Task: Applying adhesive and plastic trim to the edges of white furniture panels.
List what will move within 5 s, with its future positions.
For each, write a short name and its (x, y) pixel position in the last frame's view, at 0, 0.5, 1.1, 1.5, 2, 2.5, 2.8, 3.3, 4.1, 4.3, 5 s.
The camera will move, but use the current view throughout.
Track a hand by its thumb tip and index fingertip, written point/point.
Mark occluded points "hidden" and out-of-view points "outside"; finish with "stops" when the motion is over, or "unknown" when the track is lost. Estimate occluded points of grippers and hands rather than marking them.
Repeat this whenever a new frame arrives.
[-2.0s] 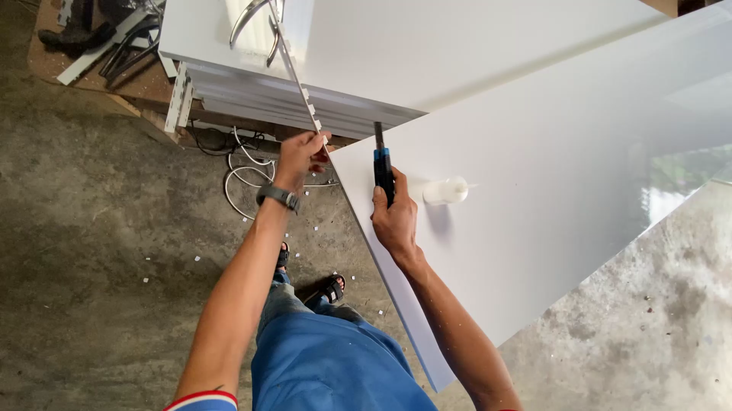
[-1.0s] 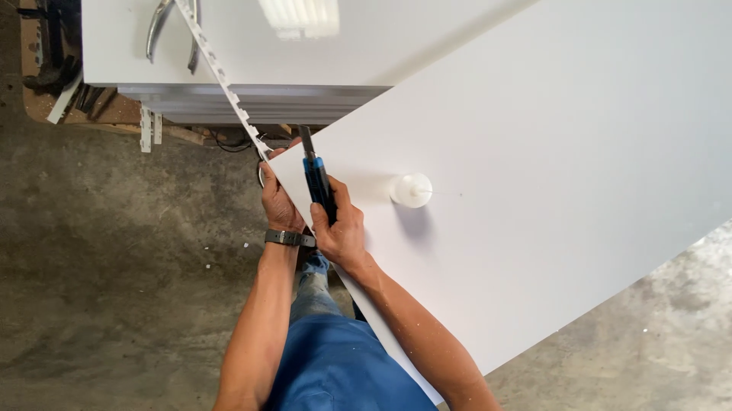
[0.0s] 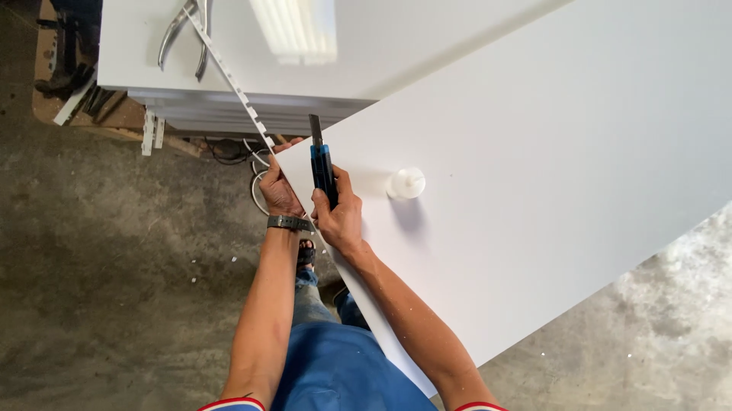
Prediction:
blue and black utility knife: (321, 167) (322, 146) (353, 193) stops
white plastic glue bottle: (405, 184) (405, 184) (405, 184) (410, 186) (374, 195) (362, 179) (359, 176) stops
left hand: (271, 153)/(286, 149) (267, 154)/(285, 153) (264, 145)/(285, 133) (263, 143)/(273, 130) (266, 134)/(270, 123) stops
right hand: (316, 189)/(325, 167) (318, 171)/(336, 136) (361, 246)/(386, 217) (385, 188)/(417, 173) (366, 208)/(376, 177) (355, 184)/(368, 168) (351, 179)/(365, 165) (350, 175)/(364, 163) stops

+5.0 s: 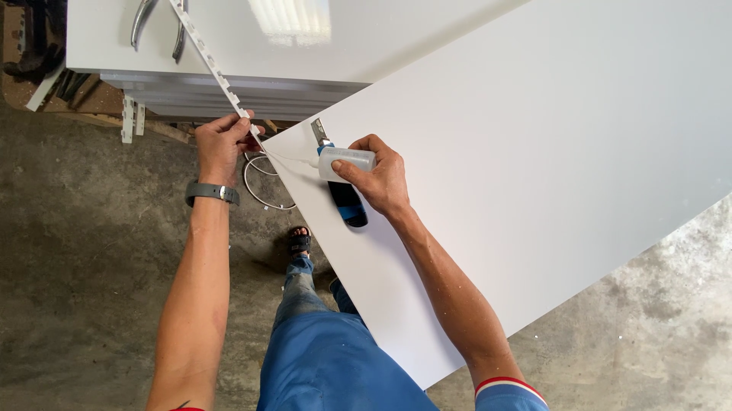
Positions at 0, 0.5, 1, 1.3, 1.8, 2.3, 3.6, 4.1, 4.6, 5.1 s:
white plastic glue bottle: (344, 164) (346, 167) (347, 165) (354, 163) (465, 179) (497, 151) (502, 157) stops
large white furniture panel: (517, 143) (517, 143) (517, 143) (517, 143) (517, 143) (517, 143) (525, 128) (531, 131) (533, 133) (533, 138)
notched white plastic trim strip: (234, 98) (232, 98) (234, 97) (242, 100) (239, 105) (241, 105) (249, 103) (263, 130) stops
left hand: (246, 118)/(252, 113) (244, 117)/(250, 112) (246, 117)/(252, 111) (245, 131)/(272, 126) (256, 142)/(281, 134) (255, 143)/(278, 141) (261, 138)/(284, 139) (277, 162)/(297, 161) stops
right hand: (335, 165)/(350, 155) (336, 168)/(351, 156) (336, 165)/(351, 156) (350, 162)/(359, 154) (447, 187)/(475, 165) (474, 156)/(512, 140) (510, 296)/(509, 293) (529, 293)/(525, 296) (532, 291)/(529, 294) (532, 294)/(530, 294)

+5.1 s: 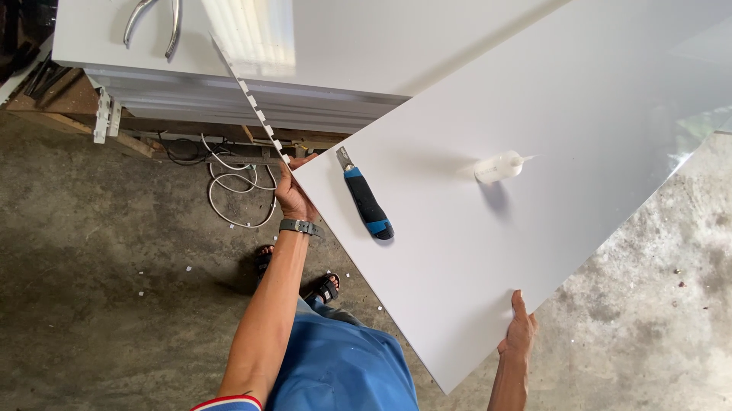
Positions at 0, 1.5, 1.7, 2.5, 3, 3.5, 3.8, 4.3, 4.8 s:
white plastic glue bottle: (498, 167) (498, 167) (498, 167) (498, 158) (360, 101) (334, 92) (330, 91) stops
large white furniture panel: (526, 146) (525, 146) (525, 146) (519, 126) (536, 97) stops
notched white plastic trim strip: (269, 130) (266, 130) (267, 130) (276, 125) (279, 122) (283, 107) stops
left hand: (279, 162)/(301, 163) (281, 164)/(303, 158) (279, 161)/(303, 161) (282, 149)/(307, 144) (283, 138)/(281, 121) (285, 124)/(279, 99) stops
right hand: (517, 293)/(514, 294) (515, 288)/(511, 288) (514, 291)/(519, 290) (481, 163)/(513, 153) (376, 113)/(347, 94) (342, 111)/(319, 86) (344, 103)/(315, 85) (333, 104)/(311, 80) (331, 100)/(313, 79)

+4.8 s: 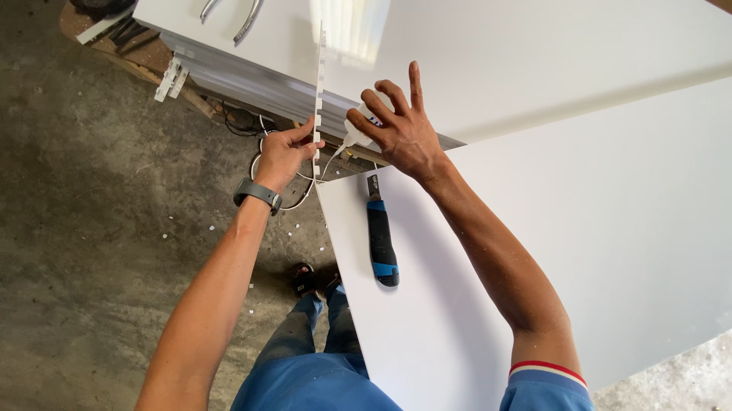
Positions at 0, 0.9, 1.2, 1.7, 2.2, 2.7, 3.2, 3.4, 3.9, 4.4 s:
white plastic glue bottle: (364, 126) (367, 127) (364, 128) (364, 128) (364, 131) (459, 87) (449, 92) stops
large white furniture panel: (575, 215) (575, 215) (575, 215) (575, 215) (575, 215) (575, 215) (597, 227) (590, 236) (580, 249) (562, 263)
notched white plastic trim strip: (317, 128) (320, 128) (317, 127) (317, 127) (317, 126) (313, 125) (307, 118) (302, 110) (319, 103) (317, 103)
left hand: (315, 146)/(318, 120) (317, 147)/(318, 121) (316, 146)/(318, 121) (315, 147)/(318, 122) (316, 145)/(317, 121) (316, 150)/(307, 121) (346, 194)/(293, 117) (341, 189)/(292, 115) (358, 173)/(311, 104) (353, 170)/(308, 105)
right hand: (365, 135)/(350, 113) (377, 129)/(357, 114) (364, 139)/(353, 116) (373, 131)/(355, 114) (363, 143)/(355, 117) (433, 89)/(470, 69) (460, 101)/(531, 84) (530, 200)/(605, 202) (466, 376)/(459, 359) (448, 380)/(490, 382)

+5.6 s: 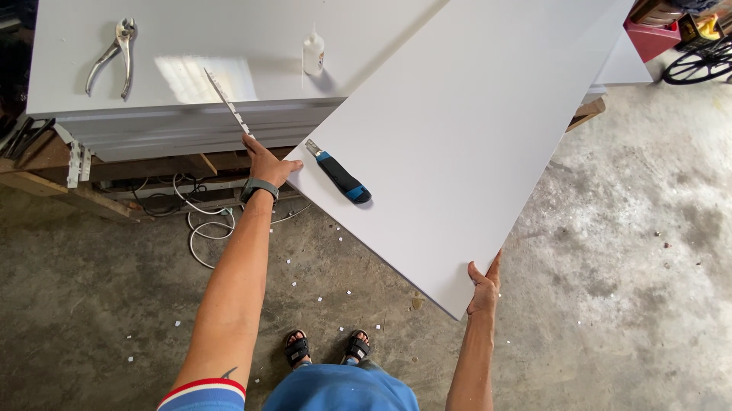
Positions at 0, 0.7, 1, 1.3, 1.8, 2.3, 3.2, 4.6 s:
large white furniture panel: (469, 123) (468, 124) (468, 124) (466, 126) (465, 124) (463, 122) (464, 119) (445, 139)
left hand: (301, 163)/(241, 135) (299, 161)/(238, 135) (299, 162)/(238, 134) (299, 161)/(237, 134) (299, 159)/(239, 134) (298, 160)/(236, 134) (298, 158)/(234, 133) (274, 181)/(298, 155)
right hand: (469, 267)/(497, 246) (470, 264)/(498, 246) (470, 263)/(500, 246) (471, 262)/(500, 244) (471, 263)/(500, 243) (471, 260)/(501, 242) (472, 258)/(501, 240) (355, 179)/(334, 183)

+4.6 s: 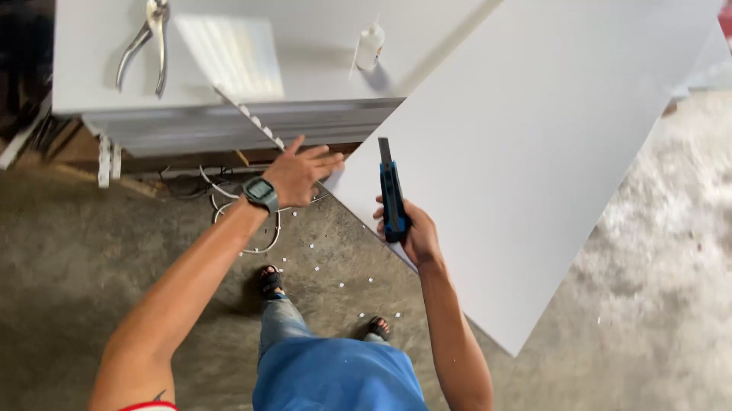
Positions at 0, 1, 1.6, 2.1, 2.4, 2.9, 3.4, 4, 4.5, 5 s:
blue and black utility knife: (391, 192) (353, 202) (332, 193) (330, 193) (335, 203) (330, 222) (326, 223) (330, 228) (336, 221) (400, 229)
notched white plastic trim strip: (278, 142) (286, 159) (290, 166) (293, 158) (285, 156) (296, 157) stops
left hand: (315, 190)/(342, 164) (318, 198)/(314, 196) (322, 199)/(318, 193) (323, 186)/(325, 183) (326, 198)/(359, 178) (324, 187)/(365, 182) (327, 189)/(365, 181) (325, 189)/(365, 181) (329, 191)/(365, 181) (320, 181)/(333, 170)
right hand: (406, 200)/(382, 200) (364, 205)/(360, 189) (349, 187)/(342, 197) (343, 196)/(339, 198) (343, 224)/(344, 222) (318, 248)/(342, 223) (311, 249)/(340, 223) (318, 251)/(345, 226) (332, 249)/(348, 220) (373, 245)/(397, 215)

